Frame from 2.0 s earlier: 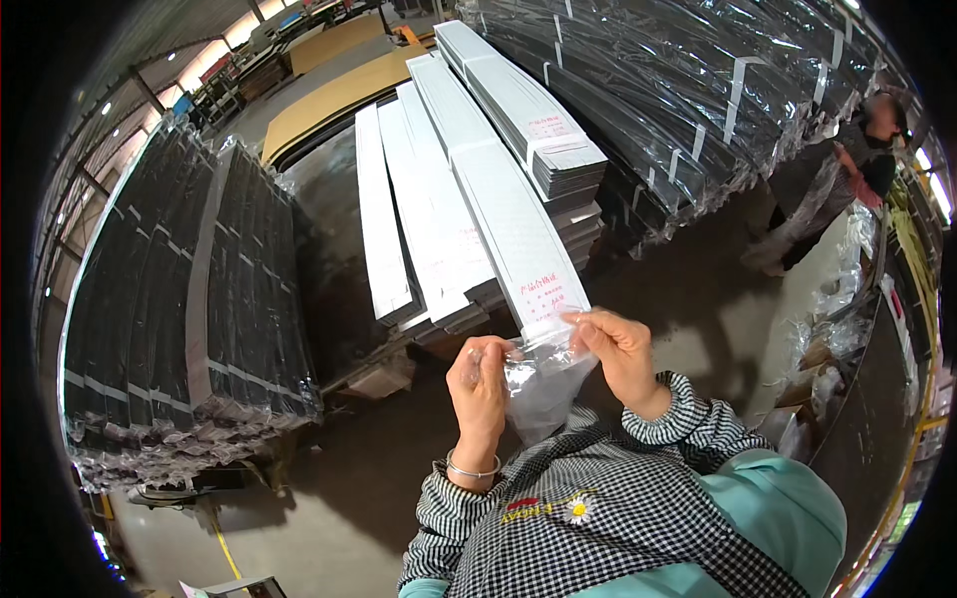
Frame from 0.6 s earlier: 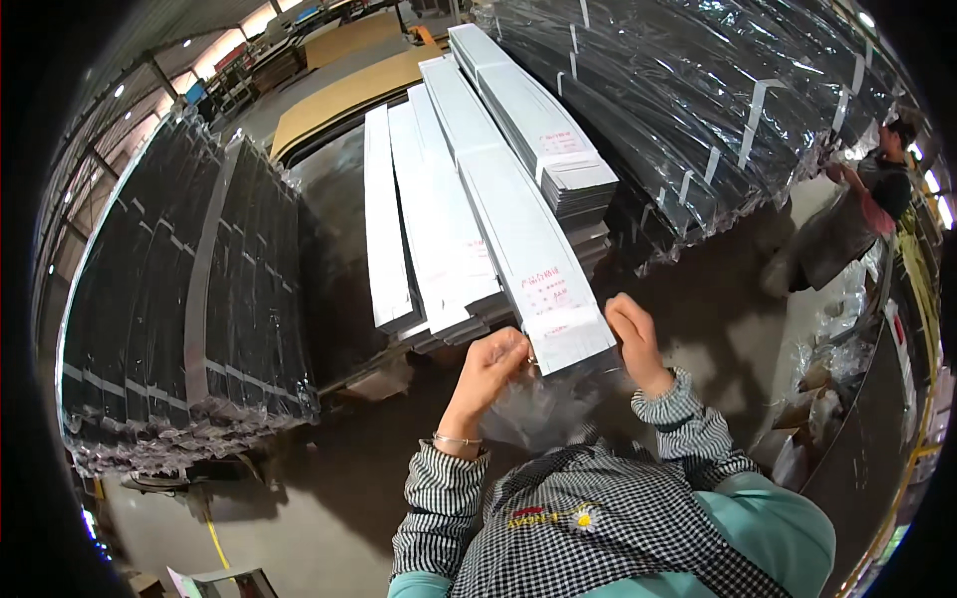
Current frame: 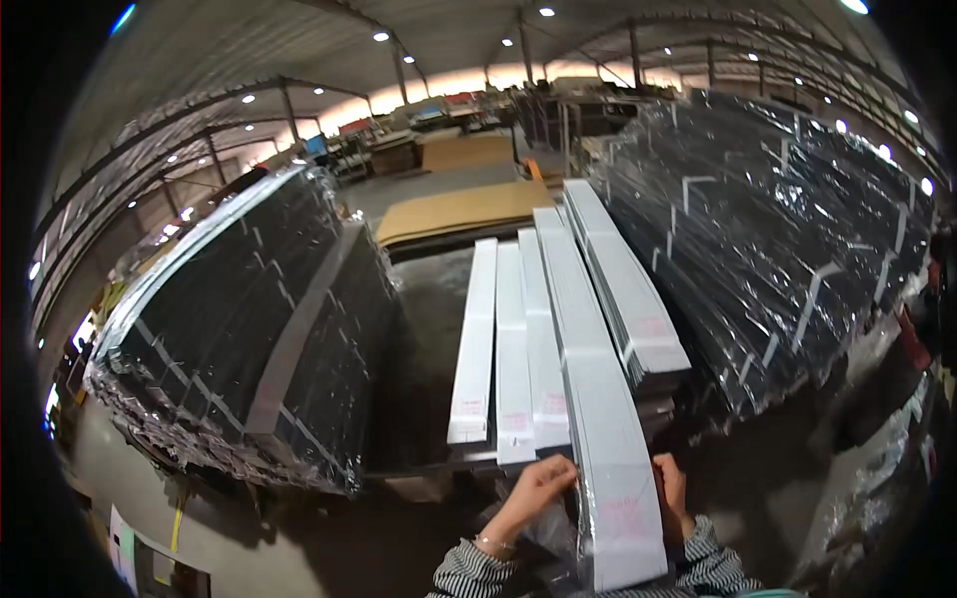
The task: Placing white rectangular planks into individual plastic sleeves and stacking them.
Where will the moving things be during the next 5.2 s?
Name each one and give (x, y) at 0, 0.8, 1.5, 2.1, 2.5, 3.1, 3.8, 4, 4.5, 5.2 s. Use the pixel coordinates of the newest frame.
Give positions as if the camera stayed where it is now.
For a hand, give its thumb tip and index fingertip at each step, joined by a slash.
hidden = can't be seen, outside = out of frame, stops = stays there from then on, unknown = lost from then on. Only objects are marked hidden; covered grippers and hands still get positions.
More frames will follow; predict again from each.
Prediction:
bundle of white planks: (595, 381) (622, 371) (536, 548) (463, 546) (357, 383) (300, 350) (291, 324) stops
bundle of white planks: (622, 277) (622, 277) (622, 277) (622, 277) (622, 277) (622, 277) (625, 267) (631, 314) (633, 339) (633, 339)
clear plastic sleeve: (613, 531) (606, 524) (550, 561) (425, 570) (359, 383) (300, 350) (291, 324) stops
clear plastic sleeve: hidden hidden hidden hidden hidden hidden hidden hidden (580, 579) (661, 520)
bunch of clear plastic sleeves: (550, 531) hidden hidden outside (317, 581) (308, 566) (423, 584) (443, 583) (540, 576) (580, 546)
left hand: (576, 473)/(575, 476) (573, 527)/(571, 510) (502, 539)/(494, 514) (269, 575)/(265, 548) (271, 548)/(267, 536) (267, 551)/(265, 546) (394, 524)/(393, 506) (411, 517)/(409, 495) (568, 532)/(564, 513) (606, 503)/(619, 496)
right hand: (649, 462)/(651, 461) (630, 510)/(623, 506) (576, 516)/(569, 512) outside/(478, 573) (381, 397)/(390, 381) (303, 312)/(315, 301) (643, 363)/(666, 329) (644, 453)/(661, 418) (644, 523)/(641, 520) (692, 493)/(696, 491)

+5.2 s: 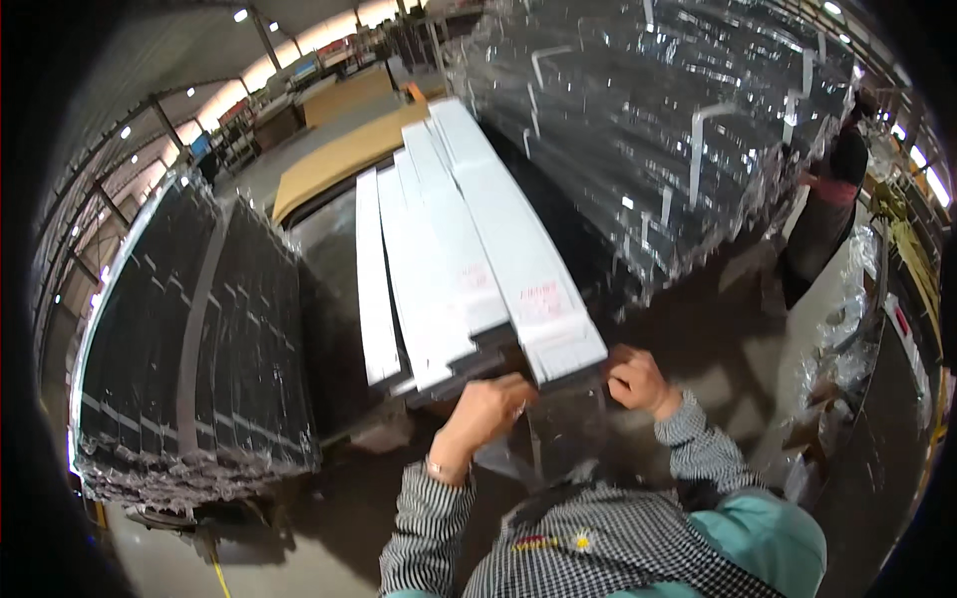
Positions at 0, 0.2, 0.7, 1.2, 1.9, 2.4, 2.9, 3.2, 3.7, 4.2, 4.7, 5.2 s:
bundle of white planks: (508, 232) (508, 232) (503, 221) (519, 269) (533, 394) (457, 475) (320, 315) (246, 325) (189, 312) stops
bundle of white planks: hidden hidden hidden hidden (495, 179) (495, 179) (495, 179) (495, 179) (495, 179) (493, 184) (502, 269) (502, 269)
clear plastic sleeve: (565, 416) (563, 372) (558, 366) (576, 423) (532, 444) (439, 498) (315, 319) (242, 328) (189, 312) stops
clear plastic sleeve: hidden hidden hidden hidden hidden hidden hidden hidden hidden hidden (443, 513) (528, 508)
bunch of clear plastic sleeves: (505, 456) (512, 432) (506, 398) (482, 442) (457, 507) (412, 550) (301, 535) (290, 532) (272, 482) (359, 519) (434, 531) (496, 523)
left hand: (517, 405)/(528, 395) (522, 377)/(526, 375) (498, 318)/(498, 319) (521, 365)/(529, 384) (487, 450)/(459, 415) (408, 492)/(414, 484) (231, 488)/(217, 466) (234, 507)/(227, 493) (239, 473)/(220, 475) (324, 480)/(308, 457) (393, 448)/(399, 425) (477, 485)/(497, 501)
right hand: (612, 377)/(616, 373) (611, 329)/(611, 334) (589, 285)/(588, 287) (589, 340)/(594, 357) (548, 386)/(540, 375) (503, 442)/(501, 414) (399, 462)/(392, 430) (221, 266)/(228, 256) (235, 359)/(231, 342) (523, 278)/(535, 234) (459, 491)/(458, 480) (583, 486)/(595, 494)

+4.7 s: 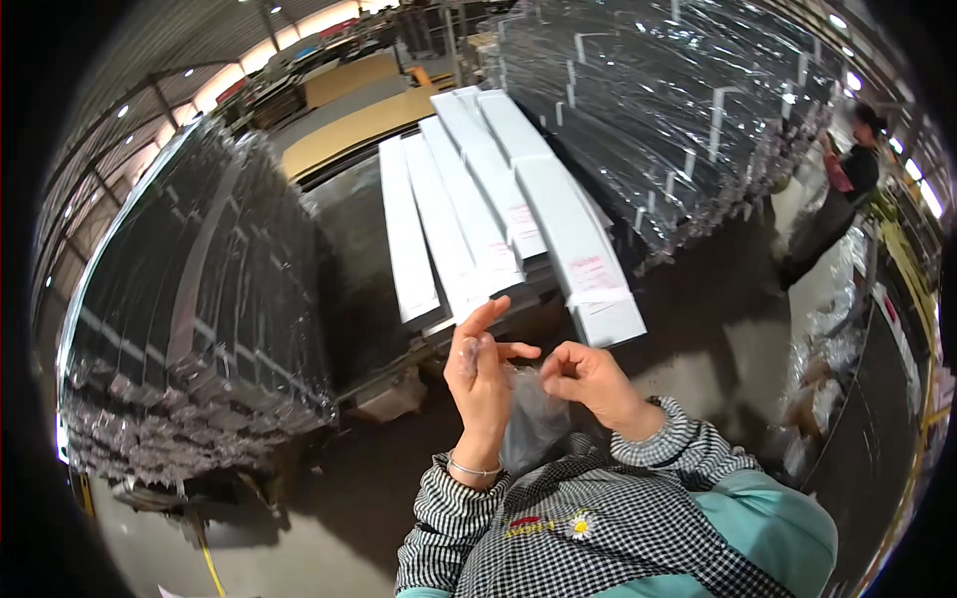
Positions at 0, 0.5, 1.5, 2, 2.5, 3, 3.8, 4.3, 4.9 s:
bundle of white planks: (556, 202) (556, 202) (556, 202) (562, 188) (588, 202) (570, 231) (548, 270) (561, 379) (484, 313)
clear plastic sleeve: (531, 407) (621, 379) (604, 337) (602, 310) (626, 325) (593, 323) (590, 363) (564, 387) (431, 354)
bunch of clear plastic sleeves: (523, 426) (581, 417) (556, 371) (551, 357) hidden hidden hidden hidden (381, 488)
left hand: (485, 331)/(492, 308) (565, 373)/(575, 400) (558, 330)/(558, 307) (536, 276)/(537, 273) (587, 338)/(583, 329) (533, 296)/(530, 292) (546, 347)/(543, 330) (532, 392)/(523, 364) (227, 371)/(217, 308)
right hand: (546, 382)/(541, 375) (667, 360)/(672, 375) (613, 274)/(614, 270) (619, 253)/(618, 253) (618, 290)/(620, 287) (601, 262)/(604, 267) (592, 319)/(584, 309) (585, 348)/(585, 351) (483, 451)/(473, 408)

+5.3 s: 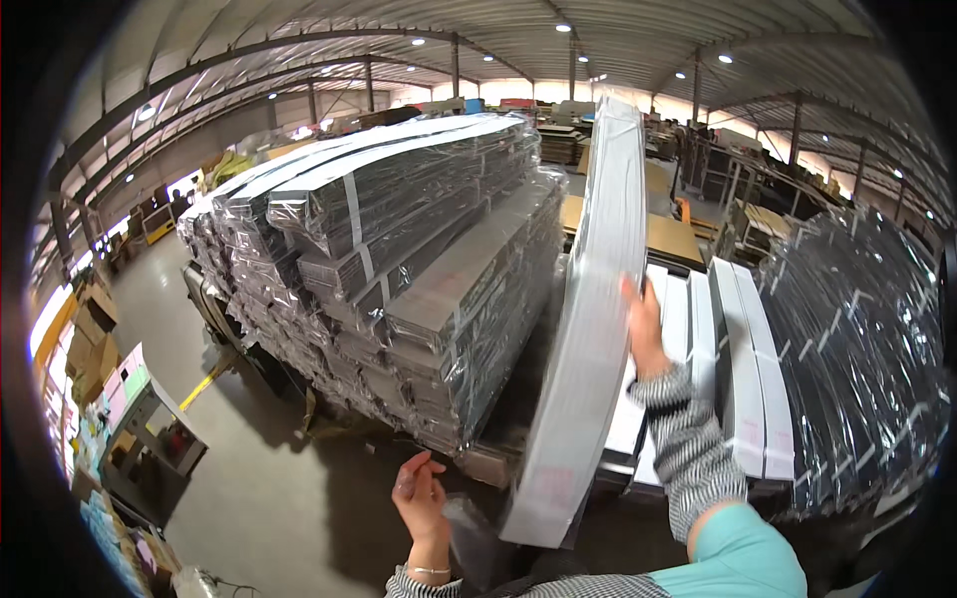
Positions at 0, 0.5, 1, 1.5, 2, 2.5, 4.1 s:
bundle of white planks: (595, 321) (458, 274) (479, 228) stops
bundle of white planks: (740, 366) (740, 366) (740, 366) (748, 392) (772, 447) (772, 447) (739, 451)
clear plastic sleeve: (595, 321) (458, 274) (479, 228) stops
clear plastic sleeve: hidden hidden hidden hidden (726, 570) (735, 595) (676, 571)
bunch of clear plastic sleeves: (471, 538) (462, 480) (534, 512) (622, 581) (688, 581) outside hidden
left hand: (430, 463)/(432, 453) (425, 446)/(426, 436) (515, 475)/(522, 461) (616, 525)/(626, 506) (713, 514)/(719, 495) (704, 569)/(693, 584) (662, 526)/(661, 531)
right hand: (626, 280)/(631, 271) (497, 218)/(510, 216) (599, 395)/(622, 362) (725, 465)/(749, 445) (729, 566)/(727, 559) (757, 591)/outside (706, 531)/(695, 542)

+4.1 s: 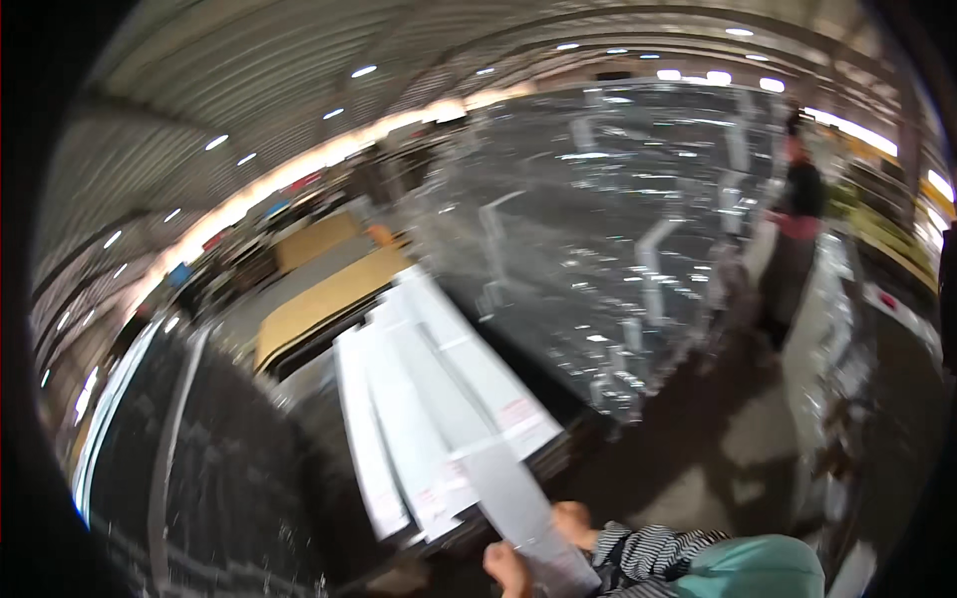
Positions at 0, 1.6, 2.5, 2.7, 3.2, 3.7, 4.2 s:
bundle of white planks: (478, 456) (451, 563) (216, 453) (190, 492) (147, 446) stops
bundle of white planks: (478, 359) (478, 359) (478, 359) (478, 359) (478, 359) (482, 354) (505, 451)
clear plastic sleeve: (553, 565) outside (218, 452) (193, 491) (147, 446) stops
right hand: (552, 509)/(555, 521) outside (194, 401)/(195, 393) (187, 454)/(182, 453) (175, 484)/(177, 463) (511, 431)/(520, 388) outside

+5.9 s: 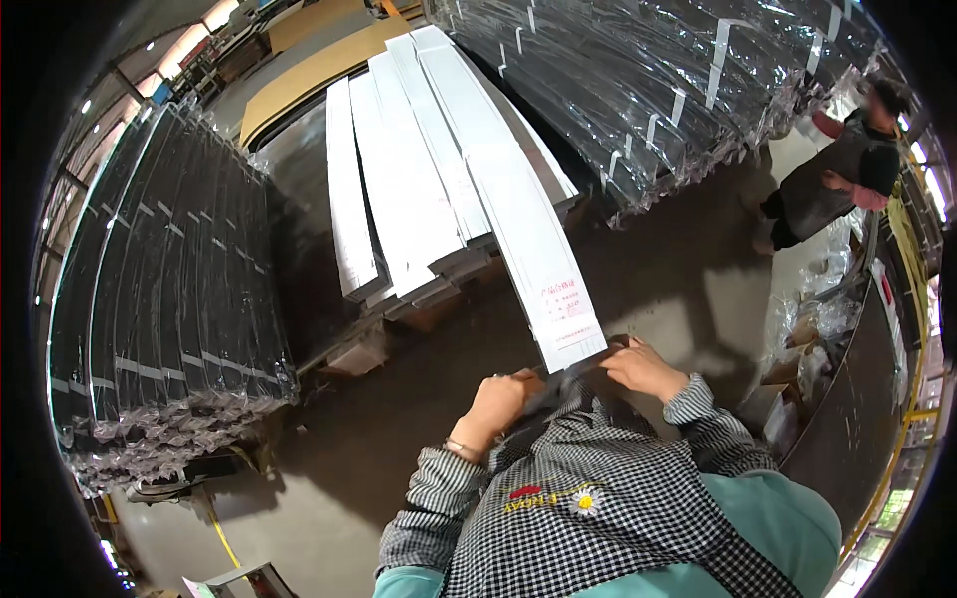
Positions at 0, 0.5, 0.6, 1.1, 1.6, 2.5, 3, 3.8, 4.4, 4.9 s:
bundle of white planks: (505, 194) (495, 170) (494, 174) (487, 198) (503, 182) (454, 401) (374, 314) (139, 275) (87, 317) (87, 317)
clear plastic sleeve: (568, 386) (559, 365) (551, 342) (535, 361) (552, 337) (467, 413) (278, 451) (138, 276) (87, 317) (87, 317)
bunch of clear plastic sleeves: (498, 380) (493, 372) (492, 370) hidden hidden hidden hidden hidden (214, 445) (258, 437)
left hand: (533, 392)/(542, 381) (523, 355)/(521, 349) (504, 320)/(499, 313) (476, 303)/(483, 321) (515, 345)/(510, 324) (428, 409)/(413, 388) (134, 546)/(99, 489) (144, 449)/(123, 436) (185, 456)/(188, 437) (235, 436)/(224, 414)
right hand: (612, 368)/(613, 368) (589, 305)/(586, 298) (576, 275)/(574, 270) (556, 278)/(557, 289) (566, 305)/(568, 308) (482, 350)/(473, 341) (416, 453)/(397, 431) (117, 184)/(134, 188) (244, 302)/(235, 268) (371, 312)/(371, 275)

